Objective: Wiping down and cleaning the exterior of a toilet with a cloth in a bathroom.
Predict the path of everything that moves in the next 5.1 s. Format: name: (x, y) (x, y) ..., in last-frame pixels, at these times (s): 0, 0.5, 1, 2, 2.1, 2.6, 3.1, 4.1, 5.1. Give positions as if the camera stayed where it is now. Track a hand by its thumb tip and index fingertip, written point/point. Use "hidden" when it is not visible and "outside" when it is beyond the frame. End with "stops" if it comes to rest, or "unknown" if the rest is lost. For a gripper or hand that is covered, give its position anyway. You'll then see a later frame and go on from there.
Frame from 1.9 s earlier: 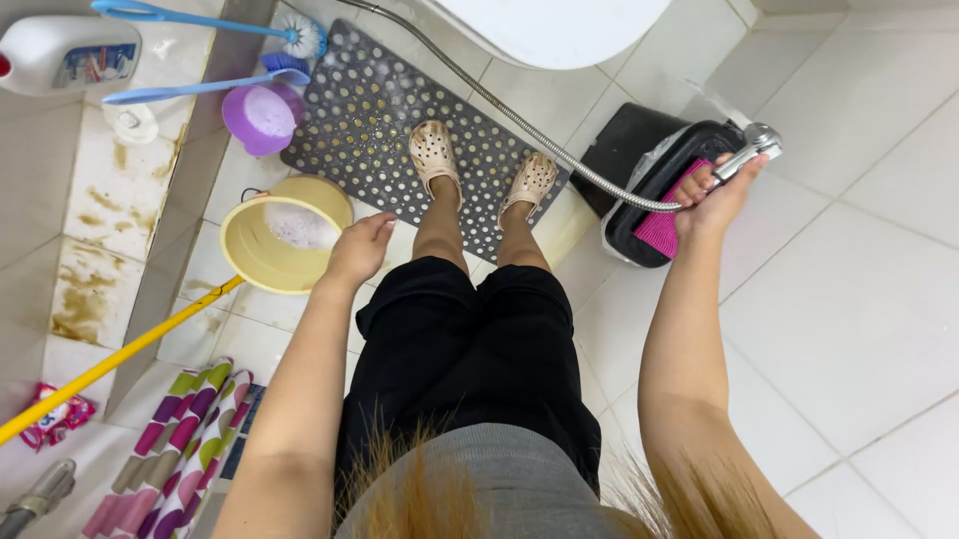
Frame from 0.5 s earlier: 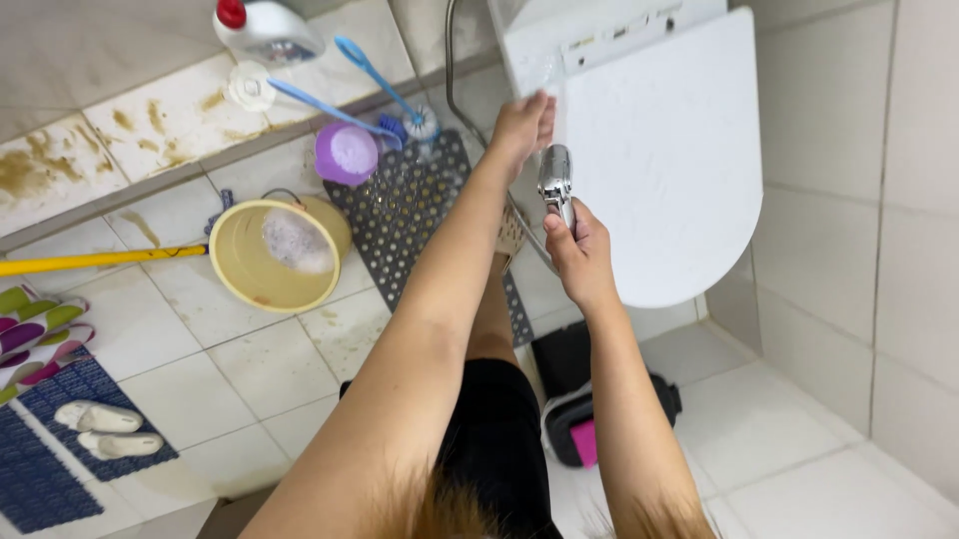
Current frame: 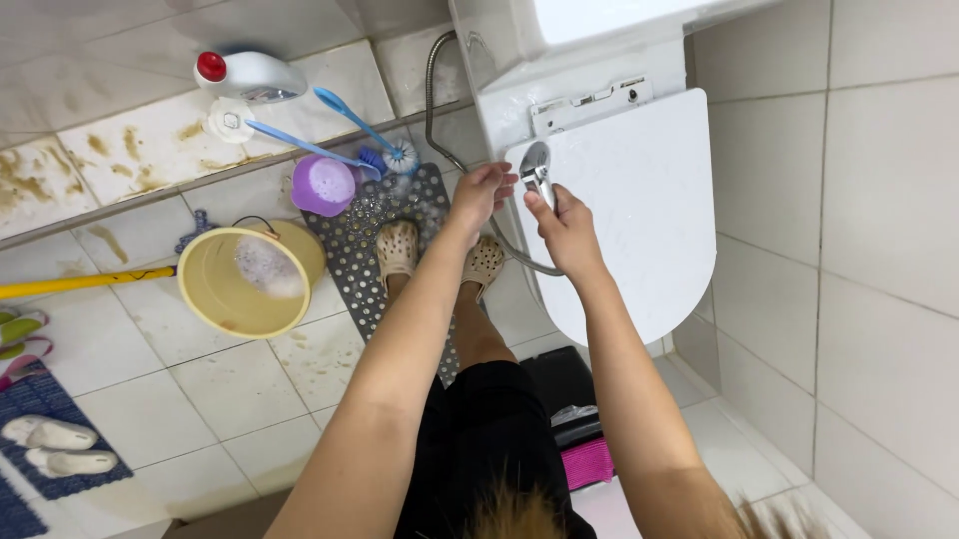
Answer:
chrome bidet sprayer: (536, 171) (491, 149) (528, 143) (760, 140) (785, 140) outside (722, 135) (478, 132) (689, 140)
left hand: (497, 173)/(511, 167) (440, 217)/(455, 213) (345, 231)/(358, 224) (369, 254)/(397, 239) (378, 260)/(404, 246) (435, 276)/(457, 257) (399, 273)/(423, 255) (289, 315)/(312, 298) (433, 189)/(436, 139)
right hand: (534, 188)/(537, 208) (479, 154)/(504, 184) (517, 150)/(533, 184) (745, 174)/(698, 192) (767, 189)/(721, 188) outside/(864, 93) (708, 181)/(687, 201) (462, 166)/(493, 174) (673, 231)/(641, 217)

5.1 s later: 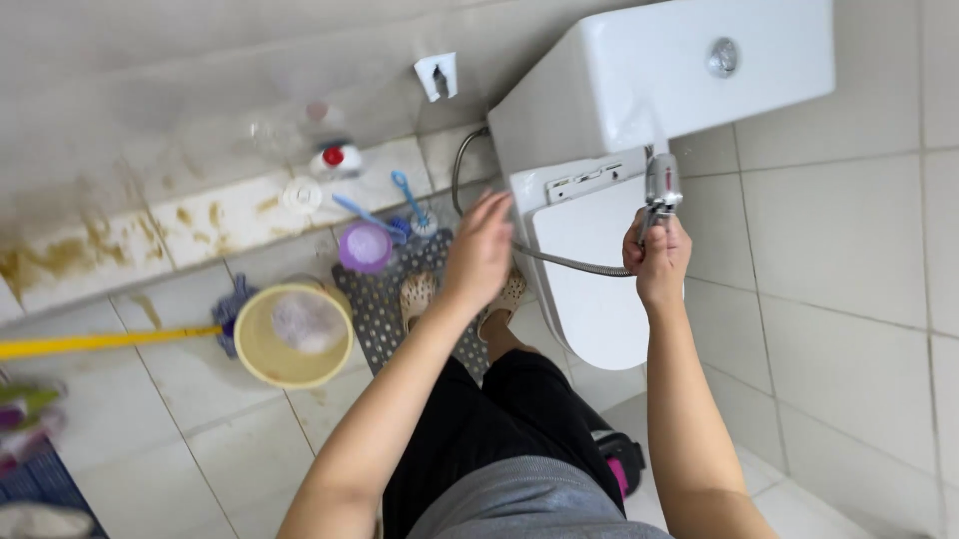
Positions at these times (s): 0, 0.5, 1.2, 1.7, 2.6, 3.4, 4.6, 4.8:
chrome bidet sprayer: (661, 187) (737, 205) (776, 193) (795, 198) (722, 205) (697, 247) (706, 245) (666, 256)
left hand: (512, 223)/(509, 194) (661, 94)/(658, 32) (813, 51)/outside (808, 54)/(813, 9) (657, 94)/(642, 41) (683, 157)/(700, 135) (597, 116)/(621, 118) (589, 146)/(627, 132)
right hand: (661, 229)/(637, 232) (763, 246)/(710, 247) (798, 235)/(739, 231) (814, 241)/(752, 231) (747, 240)/(702, 242) (715, 284)/(678, 277) (729, 279)/(681, 281) (691, 289)/(656, 292)

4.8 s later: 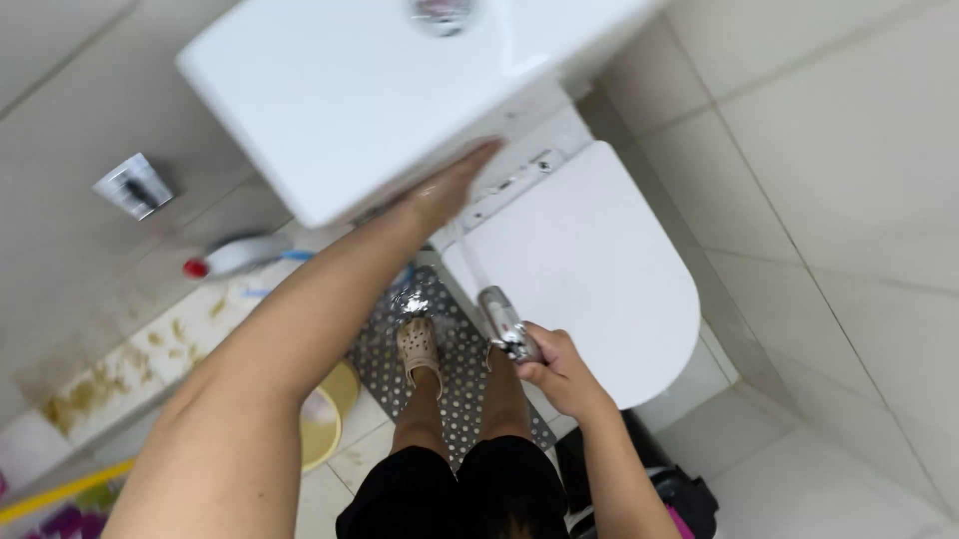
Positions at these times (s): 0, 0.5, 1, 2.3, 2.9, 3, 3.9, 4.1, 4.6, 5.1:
chrome bidet sprayer: (506, 323) (414, 364) (344, 346) (641, 248) (773, 98) (770, 64) (648, 116) (615, 163) (534, 241) (422, 274)
left hand: (428, 193)/(470, 159) (392, 250)/(341, 221) (385, 175)/(387, 176) (480, 136)/(460, 75) (487, 145)/(510, 54) (482, 146)/(505, 54) (477, 148)/(505, 63) (479, 147)/(507, 57) (447, 174)/(470, 132) (233, 474)/(236, 441)
right hand: (524, 371)/(519, 362) (401, 423)/(436, 400) (324, 402)/(378, 387) (648, 305)/(623, 295) (806, 120)/(728, 151) (811, 82)/(735, 120) (671, 111)/(630, 144) (634, 165)/(597, 187) (546, 244)/(519, 265) (420, 289)/(429, 307)

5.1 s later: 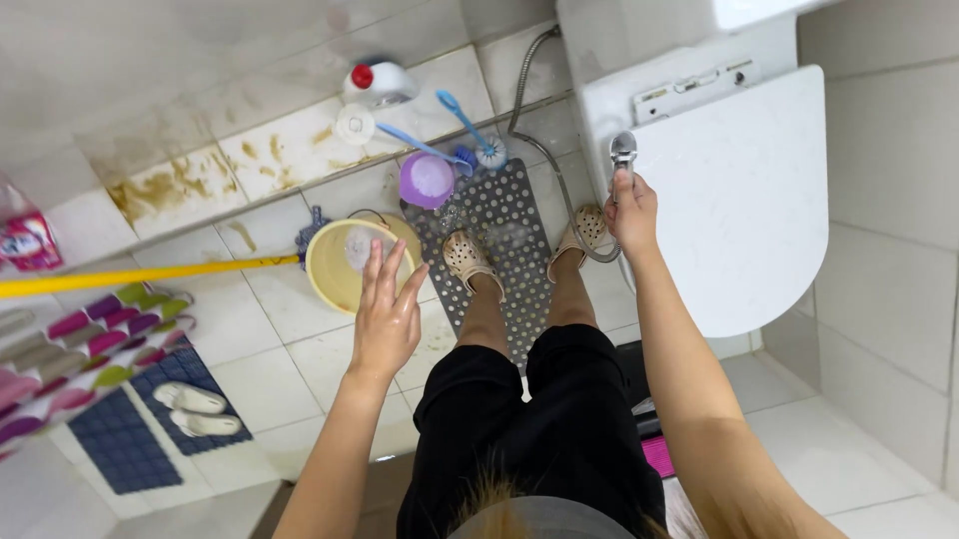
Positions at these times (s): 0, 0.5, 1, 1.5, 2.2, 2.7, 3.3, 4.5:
chrome bidet sprayer: (623, 154) (459, 199) (396, 203) (20, 165) outside (11, 145) (81, 107) hidden
left hand: (412, 297)/(429, 264) (388, 337)/(387, 309) (350, 359)/(348, 336) (362, 343)/(359, 323) (353, 370)/(348, 349) (361, 326)/(355, 304) (368, 345)/(369, 323) (365, 417)/(363, 406)
right hand: (619, 169)/(610, 193) (498, 196)/(531, 202) (513, 174)/(523, 169) outside outside outside outside (675, 345)/(690, 337)

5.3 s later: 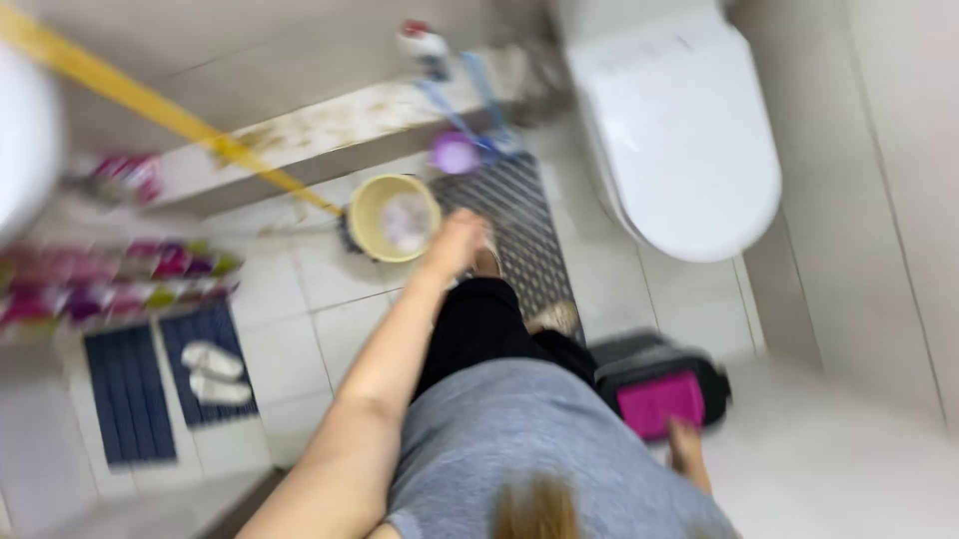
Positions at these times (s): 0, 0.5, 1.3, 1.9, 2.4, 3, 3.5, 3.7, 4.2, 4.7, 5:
left hand: (472, 228)/(472, 224) (265, 321)/(289, 341) (45, 468)/(57, 458) outside outside outside outside outside outside/(4, 146) outside/(0, 148) outside
right hand: (668, 406)/(668, 408) (578, 231)/(584, 228) outside outside outside outside outside outside outside outside outside

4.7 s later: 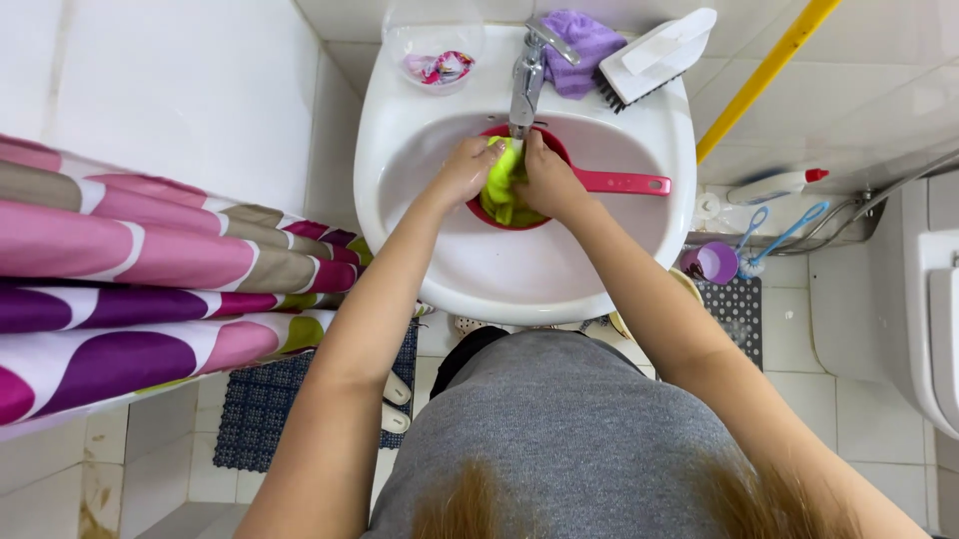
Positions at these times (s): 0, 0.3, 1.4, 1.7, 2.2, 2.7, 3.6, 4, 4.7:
neon yellow cloth: (505, 183) (497, 192) (503, 181) (504, 184) (514, 187) (521, 209) (506, 201) (506, 186) (505, 157)
left hand: (502, 142)/(495, 159) (490, 135)/(487, 148) (488, 152)/(483, 142) (490, 159)/(487, 150) (491, 171)/(494, 157) (510, 183)/(513, 180) (502, 149)/(504, 147) (518, 225)/(512, 209) (478, 123)/(509, 140)
right hand: (521, 184)/(526, 134) (504, 173)/(490, 162) (518, 170)/(522, 171) (521, 163)/(522, 160) (524, 165)/(518, 156) (526, 173)/(525, 167) (516, 176)/(521, 155) (526, 225)/(530, 205) (493, 156)/(513, 134)

